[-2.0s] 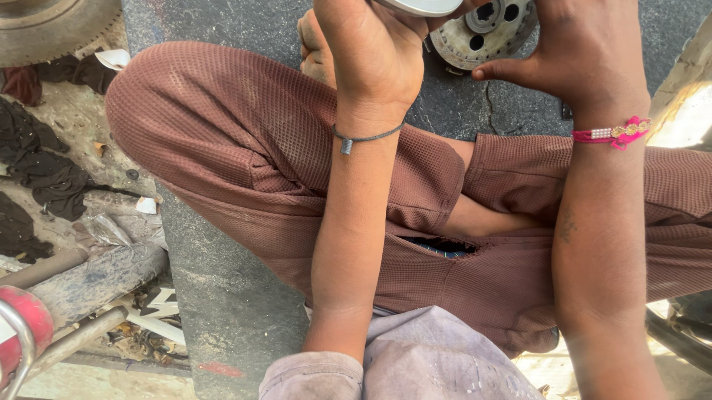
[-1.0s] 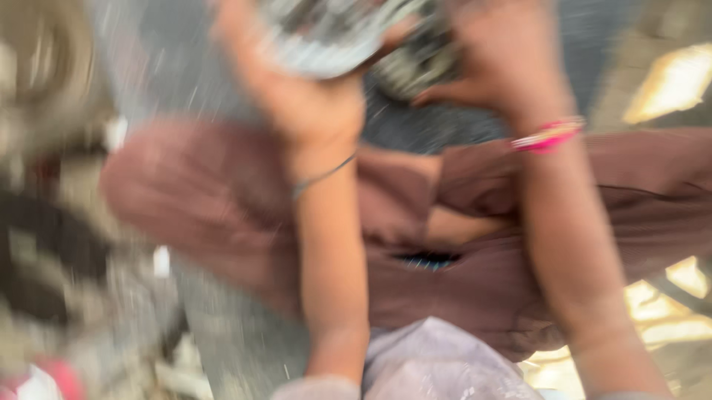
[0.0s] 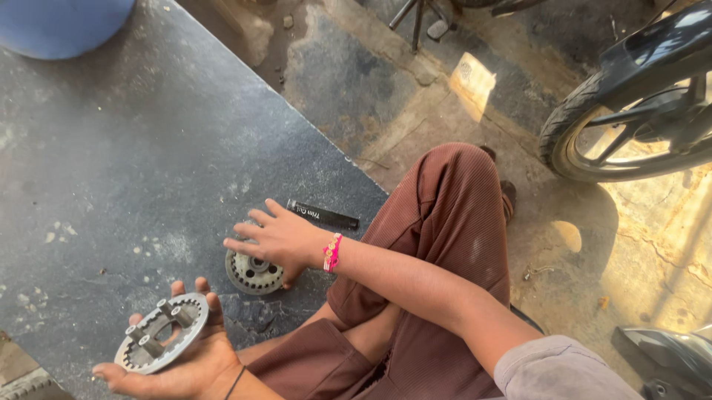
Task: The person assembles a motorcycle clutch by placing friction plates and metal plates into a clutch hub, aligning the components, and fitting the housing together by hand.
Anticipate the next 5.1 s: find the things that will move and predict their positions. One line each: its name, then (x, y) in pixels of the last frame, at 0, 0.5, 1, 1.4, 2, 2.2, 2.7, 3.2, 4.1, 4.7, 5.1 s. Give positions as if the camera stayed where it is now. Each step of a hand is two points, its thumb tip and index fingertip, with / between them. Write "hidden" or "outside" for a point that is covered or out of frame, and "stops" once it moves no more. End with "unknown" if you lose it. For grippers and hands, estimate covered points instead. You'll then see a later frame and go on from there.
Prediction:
silver clutch pressure plate with posts: (162, 332) (173, 313) (169, 322) (170, 321) (174, 316) (176, 315) (177, 316) (187, 310) (181, 314) (190, 308) (190, 304)
left hand: (98, 373)/(139, 310) (137, 308)/(152, 278) (107, 353)/(144, 306) (113, 353)/(145, 307) (117, 342)/(146, 304) (116, 344)/(147, 299) (117, 347)/(150, 301) (125, 348)/(147, 297) (133, 343)/(162, 287) (145, 335)/(178, 280) (147, 330)/(164, 284)
right hand: (292, 287)/(225, 242) (292, 283)/(216, 252) (293, 284)/(216, 251) (291, 282)/(217, 250) (293, 280)/(222, 248) (292, 281)/(220, 245) (294, 279)/(217, 245) (291, 277)/(228, 241) (304, 272)/(229, 231) (306, 269)/(238, 232) (303, 270)/(237, 235)

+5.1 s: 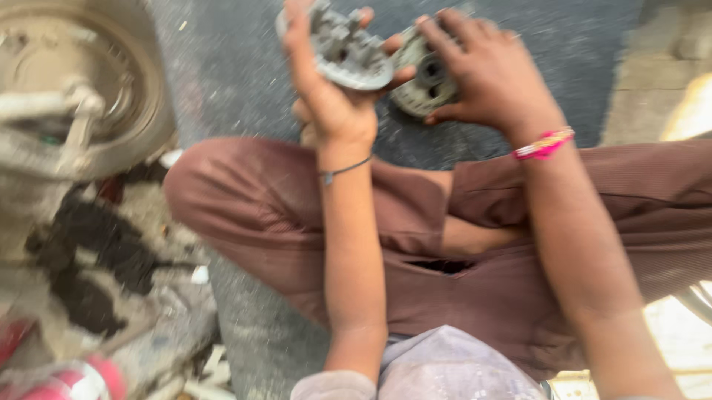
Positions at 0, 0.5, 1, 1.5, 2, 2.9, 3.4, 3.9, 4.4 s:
silver clutch pressure plate with posts: (339, 47) (320, 50) stops
left hand: (292, 30)/outside (268, 18)/outside (270, 14)/outside (272, 13)/outside (269, 13)/outside (273, 10)/outside stops
right hand: (434, 121)/(422, 19) (418, 125)/(403, 9) (416, 124)/(403, 14) (418, 121)/(405, 14) (413, 122)/(399, 15) stops

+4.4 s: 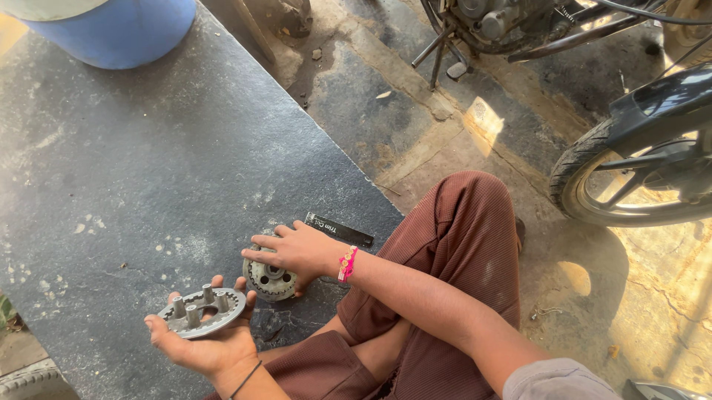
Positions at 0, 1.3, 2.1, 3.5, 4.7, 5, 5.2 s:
left hand: (147, 323)/(175, 291) (151, 320)/(176, 292) (152, 319)/(177, 292) (156, 313)/(178, 294) (161, 319)/(191, 289) stops
right hand: (303, 299)/(239, 253) (303, 298)/(238, 253) (304, 295)/(240, 253) (302, 296)/(239, 253) (323, 287)/(251, 234) (324, 282)/(251, 235) (325, 281)/(253, 233)

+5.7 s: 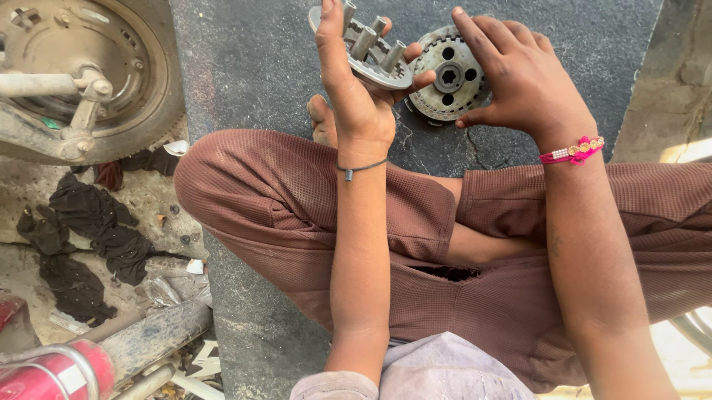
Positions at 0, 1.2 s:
left hand: (323, 16)/outside (323, 39)/(371, 14)
right hand: (460, 130)/(458, 7) (492, 60)/(493, 43)

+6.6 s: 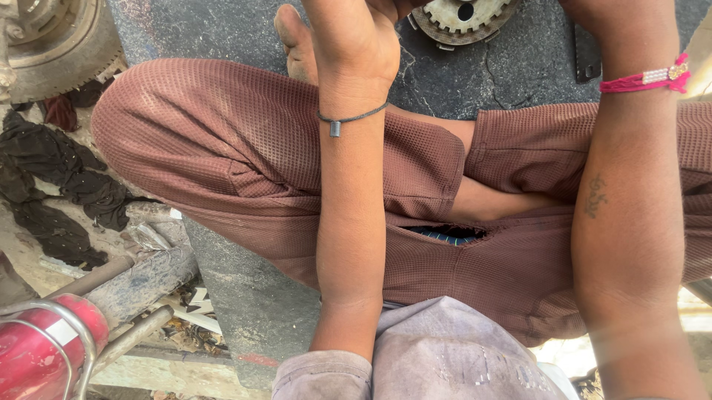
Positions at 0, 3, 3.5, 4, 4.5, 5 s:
silver clutch pressure plate with posts: hidden hidden (466, 11) (450, 14) (426, 19) hidden
clutch hub with stacked plates: (462, 16) (524, 1) (566, 6) (532, 1) outside outside

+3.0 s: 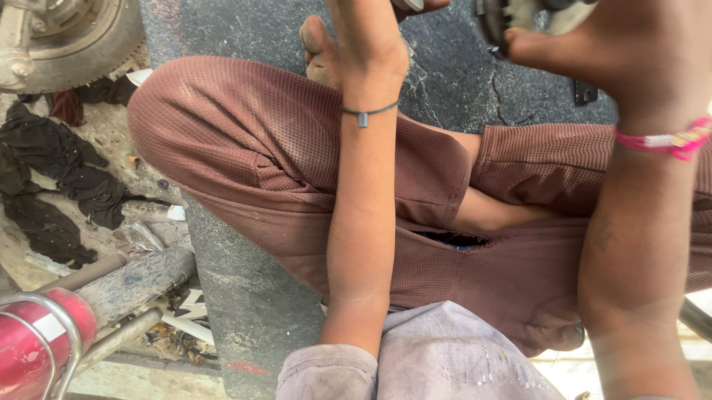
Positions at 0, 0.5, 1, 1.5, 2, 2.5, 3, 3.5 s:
silver clutch pressure plate with posts: hidden (484, 13) (468, 15) (443, 20) hidden hidden hidden outside
clutch hub with stacked plates: (532, 16) (574, 21) (542, 14) (520, 11) (485, 6) outside outside outside
right hand: (521, 59)/(558, 7) (555, 93)/(620, 4) (534, 71)/outside (535, 66)/outside unknown

